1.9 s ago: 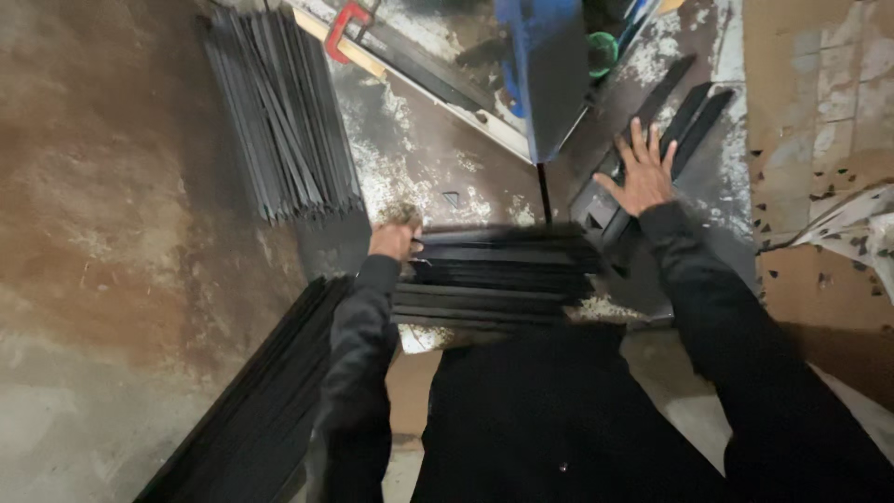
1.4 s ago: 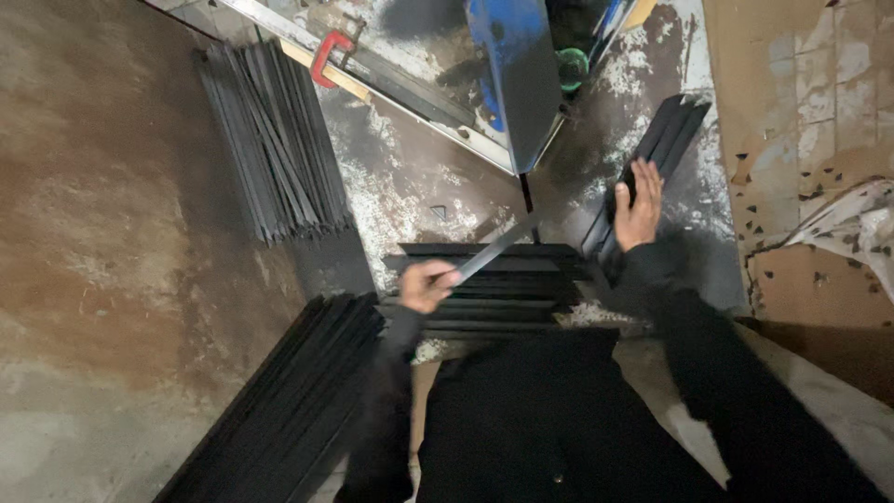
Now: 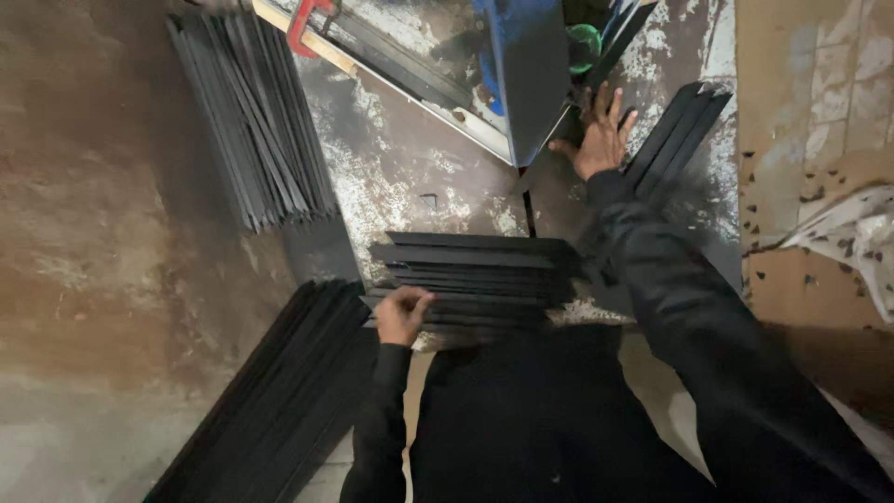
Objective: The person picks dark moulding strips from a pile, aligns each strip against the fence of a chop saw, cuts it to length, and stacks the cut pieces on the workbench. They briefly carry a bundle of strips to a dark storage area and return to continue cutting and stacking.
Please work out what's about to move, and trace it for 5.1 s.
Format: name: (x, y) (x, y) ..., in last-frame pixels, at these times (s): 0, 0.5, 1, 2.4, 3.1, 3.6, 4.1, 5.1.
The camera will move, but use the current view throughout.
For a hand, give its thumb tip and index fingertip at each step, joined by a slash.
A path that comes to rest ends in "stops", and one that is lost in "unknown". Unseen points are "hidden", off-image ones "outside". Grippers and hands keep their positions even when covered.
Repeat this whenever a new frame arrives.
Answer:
dark mitred moulding strip: (587, 98) (576, 48) (576, 177) (624, 192) stops
dark mitred moulding strip: (476, 242) (476, 242) (475, 287) (549, 180) (576, 142) (574, 75) (600, 165) (605, 189)
dark mitred moulding strip: hidden hidden (478, 288) (478, 288) (478, 288) (478, 288) (466, 265) (489, 249)
left hand: (430, 292)/(425, 293) (371, 227)/(363, 192) (396, 327)/(393, 296) (496, 254)/(489, 251) (480, 260)/(476, 259) (395, 340)/(388, 336) (372, 305)/(362, 261) (435, 331)/(438, 316)
right hand: (542, 145)/(587, 80) (508, 95)/(540, 21) (542, 266)/(551, 218) (540, 185)/(569, 149) (534, 195)/(590, 110) (516, 118)/(577, 26) (517, 177)/(557, 84) (601, 233)/(617, 208)

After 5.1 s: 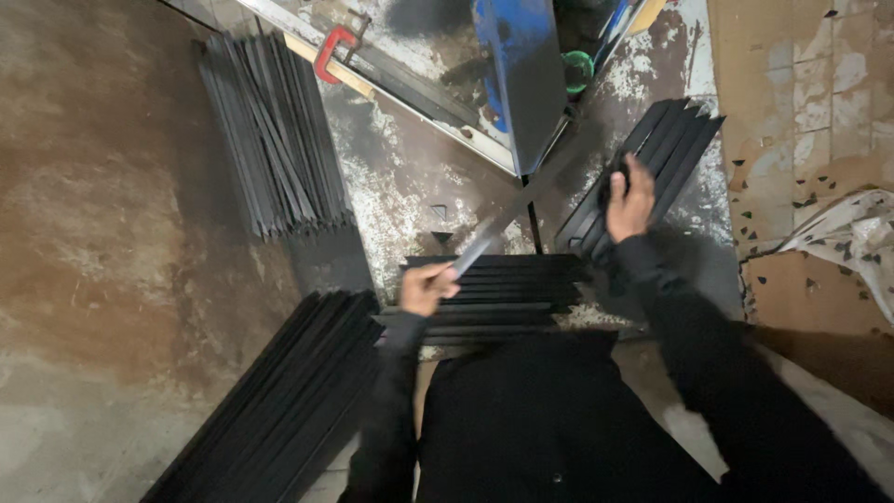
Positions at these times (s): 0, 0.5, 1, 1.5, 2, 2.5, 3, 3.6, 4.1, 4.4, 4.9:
dark mitred moulding strip: (506, 217) (551, 138) (574, 105) (577, 98) (567, 43) (577, 114) (625, 140) (620, 133) stops
dark mitred moulding strip: (492, 260) (492, 260) (492, 260) (492, 260) (492, 260) (492, 260) (486, 273) (449, 286) (448, 282) (446, 278) (453, 275)
left hand: (455, 270)/(458, 258) (501, 183)/(495, 174) (513, 155)/(508, 155) (436, 248)/(433, 248) (400, 234)/(393, 227) (411, 262)/(404, 224) (406, 289)/(410, 270) (379, 333)/(380, 323) stops
right hand: (615, 165)/(629, 143) (536, 124)/(560, 84) (535, 113)/(573, 45) (526, 119)/(570, 44) (509, 50)/outside (529, 161)/(546, 102) (602, 192)/(616, 141) (587, 267)/(594, 250) (605, 283)/(623, 259) (602, 284)/(608, 275) (609, 333)/(607, 307)

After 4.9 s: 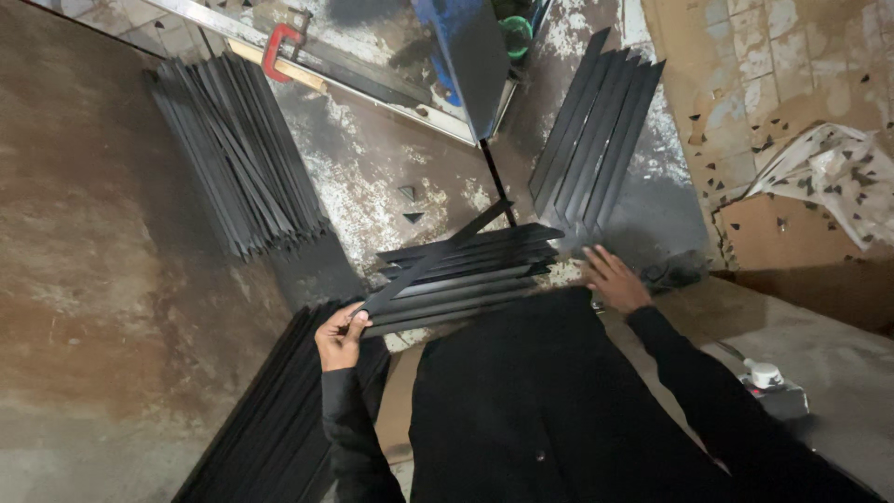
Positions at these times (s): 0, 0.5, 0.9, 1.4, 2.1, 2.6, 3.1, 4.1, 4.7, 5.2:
dark mitred moulding strip: (434, 257) (435, 240) (439, 216) (504, 123) (499, 28) (506, 14) (507, 22) (491, 0) (496, 78) (529, 89)
dark mitred moulding strip: hidden hidden hidden hidden hidden hidden (447, 180) (447, 180) (451, 224) (451, 244)
left hand: (363, 315)/(363, 305) (364, 306)/(365, 297) (373, 289)/(376, 281) (466, 176)/(468, 172) (464, 99)/(456, 98) (468, 84)/(460, 87) (385, 184)/(379, 180) (371, 206)/(352, 177) (391, 247)/(386, 237) (378, 292)/(382, 289)
right hand: (587, 284)/(582, 259) (538, 189)/(538, 146) (552, 175)/(546, 137) (496, 110)/(534, 65) (482, 25)/outside (478, 74)/(494, 7) (476, 79)/(492, 26) (479, 23)/outside (498, 67)/(508, 53) (515, 81)/(534, 59)

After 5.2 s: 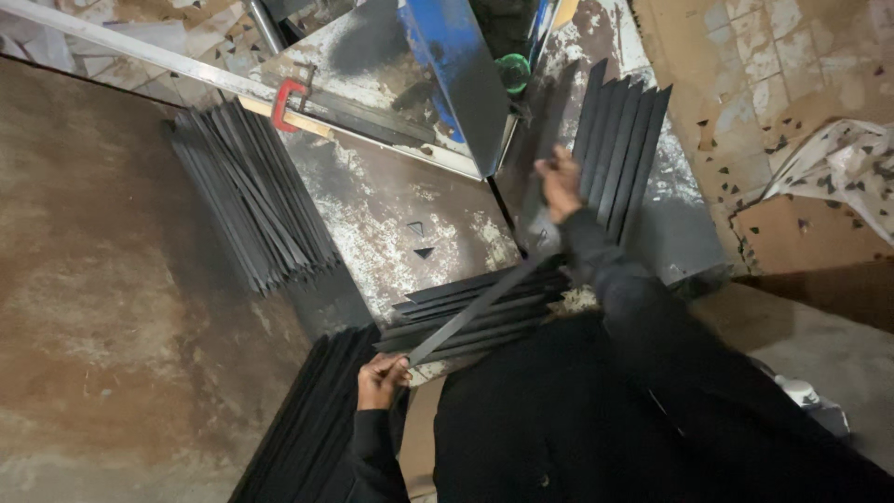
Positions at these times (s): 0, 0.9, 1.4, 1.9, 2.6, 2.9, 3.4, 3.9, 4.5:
dark mitred moulding strip: (476, 307) (509, 168) (505, 117) (519, 92) (499, 58) (491, 13) (510, 89) (523, 137) (607, 151)
dark mitred moulding strip: hidden hidden hidden hidden (419, 135) (419, 135) (419, 135) (451, 268) (472, 214)
left hand: (406, 358)/(409, 353) (479, 222)/(477, 218) (471, 181)/(462, 181) (483, 158)/(474, 156) (392, 282)/(387, 282) (383, 254)/(378, 253) (412, 279)/(396, 253) (419, 303)/(418, 301) (437, 283)/(441, 278)
right hand: (534, 150)/(552, 126) (502, 167)/(516, 128) (487, 120)/(497, 74) (494, 127)/(511, 55) (466, 94)/(491, 18) (454, 64)/outside (490, 106)/(503, 60) (502, 103)/(528, 98) (588, 126)/(616, 99)

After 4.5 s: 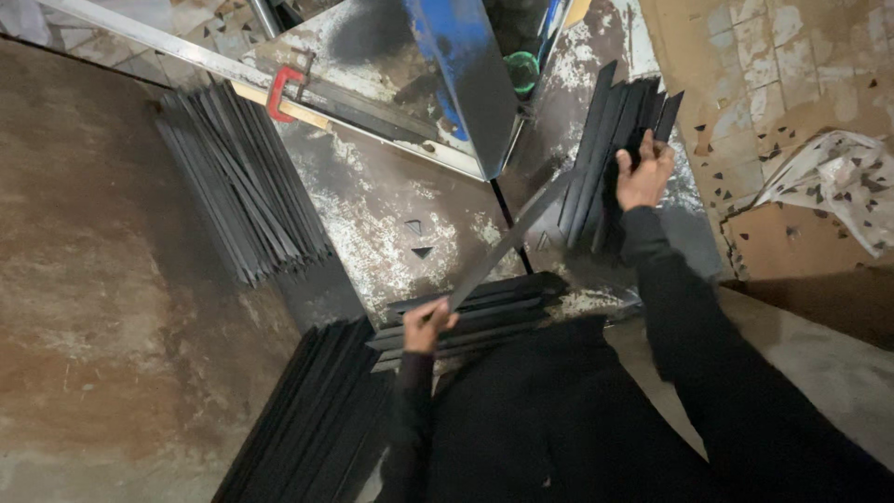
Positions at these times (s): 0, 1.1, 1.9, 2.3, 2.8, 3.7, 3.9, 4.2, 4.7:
dark mitred moulding strip: (506, 245) (527, 87) (504, 24) (507, 33) (523, 136) (635, 171) hidden hidden hidden
dark mitred moulding strip: hidden hidden (458, 241) (458, 241) (458, 241) (480, 281) (497, 246) (515, 184) (516, 136)
left hand: (449, 299)/(452, 293) (488, 173)/(482, 176) (402, 303)/(398, 303) (393, 292)/(380, 274) (402, 305)/(398, 290) (419, 350)/(425, 339) (442, 316)/(446, 304) (479, 247)/(475, 237) (476, 206)/(469, 199)
right hand: (616, 142)/(649, 116) (507, 117)/(520, 61) (478, 81)/(502, 10) (480, 89)/(503, 34) (521, 139)/(534, 105) (619, 160)/(640, 136) (600, 164)/(616, 147) (508, 184)/(542, 135) (501, 134)/(519, 92)

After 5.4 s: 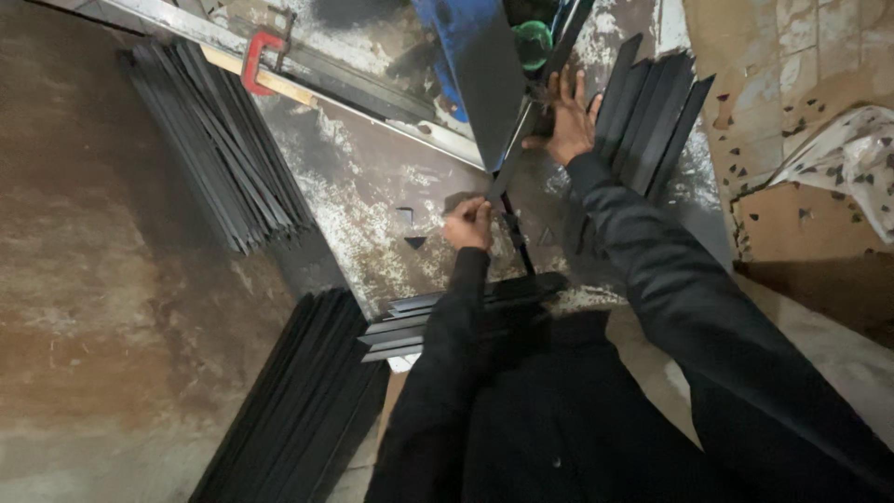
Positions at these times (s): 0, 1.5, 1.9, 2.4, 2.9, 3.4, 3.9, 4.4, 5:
dark mitred moulding strip: (543, 101) (539, 119) (524, 158) (554, 142) (724, 213) (730, 319) (720, 345) (713, 342) (729, 353)
left hand: (487, 187)/(484, 183) (448, 311)/(434, 294) (466, 292)/(462, 269) (452, 250)/(450, 211) (194, 113)/(158, 77) (528, 273)/(540, 230) (534, 267)/(543, 261) (538, 267)/(546, 262) (530, 263)/(543, 253)
right hand: (502, 143)/(549, 44) (532, 154)/(560, 103) (542, 146)/(551, 121) (554, 134)/(578, 110) (735, 205)/(734, 204) (750, 318)/(749, 302) (742, 351)/(742, 333) (739, 347)/(740, 331) (762, 353)/(765, 338)

